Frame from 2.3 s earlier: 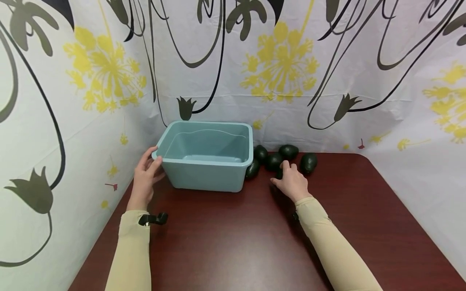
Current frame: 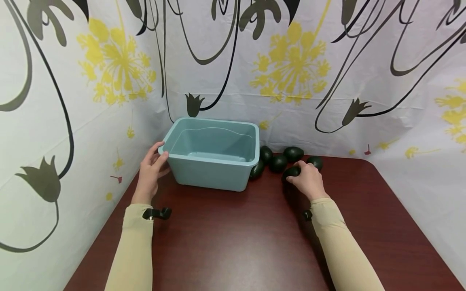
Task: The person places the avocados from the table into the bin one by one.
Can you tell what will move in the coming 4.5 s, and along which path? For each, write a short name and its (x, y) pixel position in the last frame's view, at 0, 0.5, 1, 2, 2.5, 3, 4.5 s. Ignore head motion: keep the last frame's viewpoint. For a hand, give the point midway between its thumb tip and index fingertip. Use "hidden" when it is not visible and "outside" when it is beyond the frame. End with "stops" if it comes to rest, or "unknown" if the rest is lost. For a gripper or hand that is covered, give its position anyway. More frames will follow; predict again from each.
dark green avocado: (293, 172) (294, 170) (292, 167) (284, 163) (285, 162) (286, 160) (283, 152)
right hand: (296, 172) (296, 168) (295, 166) (287, 161) (287, 160) (287, 158) (286, 152)

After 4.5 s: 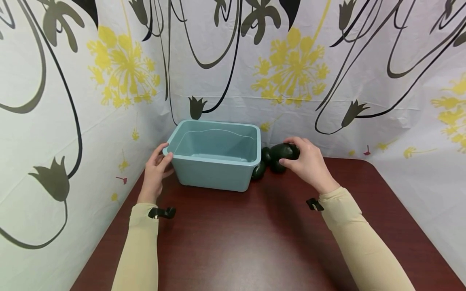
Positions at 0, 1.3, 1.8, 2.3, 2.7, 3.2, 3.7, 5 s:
dark green avocado: (284, 152) (276, 140) (271, 136) (266, 133) (260, 133) (251, 133) (239, 136) (223, 146)
right hand: (286, 152) (278, 140) (274, 135) (268, 133) (262, 132) (253, 133) (240, 135) (225, 144)

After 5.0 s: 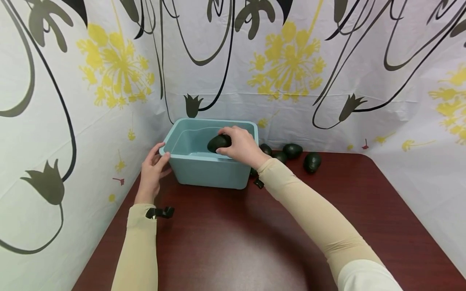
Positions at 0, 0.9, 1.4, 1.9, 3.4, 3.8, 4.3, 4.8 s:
dark green avocado: (220, 144) (196, 156) hidden hidden hidden hidden hidden hidden
right hand: (221, 143) (228, 142) (243, 143) (257, 143) (299, 142) (309, 148) (310, 157) (313, 157)

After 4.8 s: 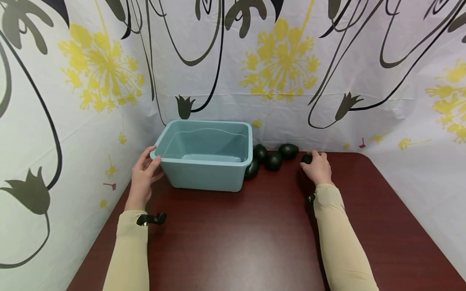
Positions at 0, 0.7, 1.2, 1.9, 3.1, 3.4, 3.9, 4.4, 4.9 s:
dark green avocado: (308, 160) (308, 163) (309, 164) (308, 165) (312, 150) (310, 149) (309, 147) (307, 147) (303, 146)
right hand: (309, 158) (312, 162) (311, 161) (310, 160) (311, 148) (308, 146) (305, 144) (303, 141) (299, 140)

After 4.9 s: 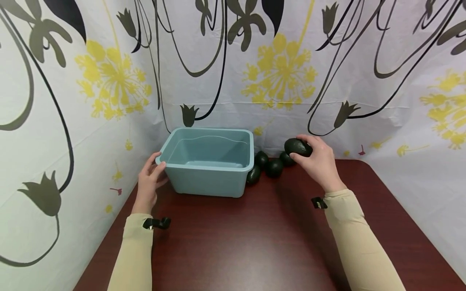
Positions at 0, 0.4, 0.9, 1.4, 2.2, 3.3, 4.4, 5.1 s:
dark green avocado: (298, 148) (293, 147) (288, 144) (283, 143) (271, 143) (256, 142) (228, 149) (225, 152)
right hand: (298, 145) (294, 144) (289, 141) (283, 141) (272, 140) (256, 141) (228, 148) (225, 152)

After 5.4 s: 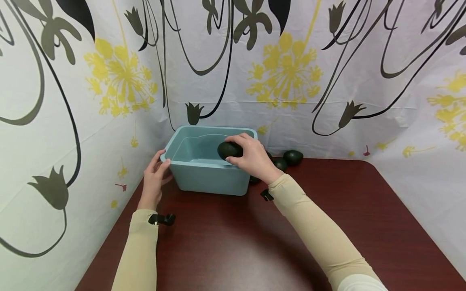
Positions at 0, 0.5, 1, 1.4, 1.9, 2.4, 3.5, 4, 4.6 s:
dark green avocado: (230, 150) (230, 150) (231, 165) stops
right hand: (229, 150) (229, 150) (233, 146) (238, 145) (247, 145) (256, 144) (268, 153) (264, 161) (259, 169)

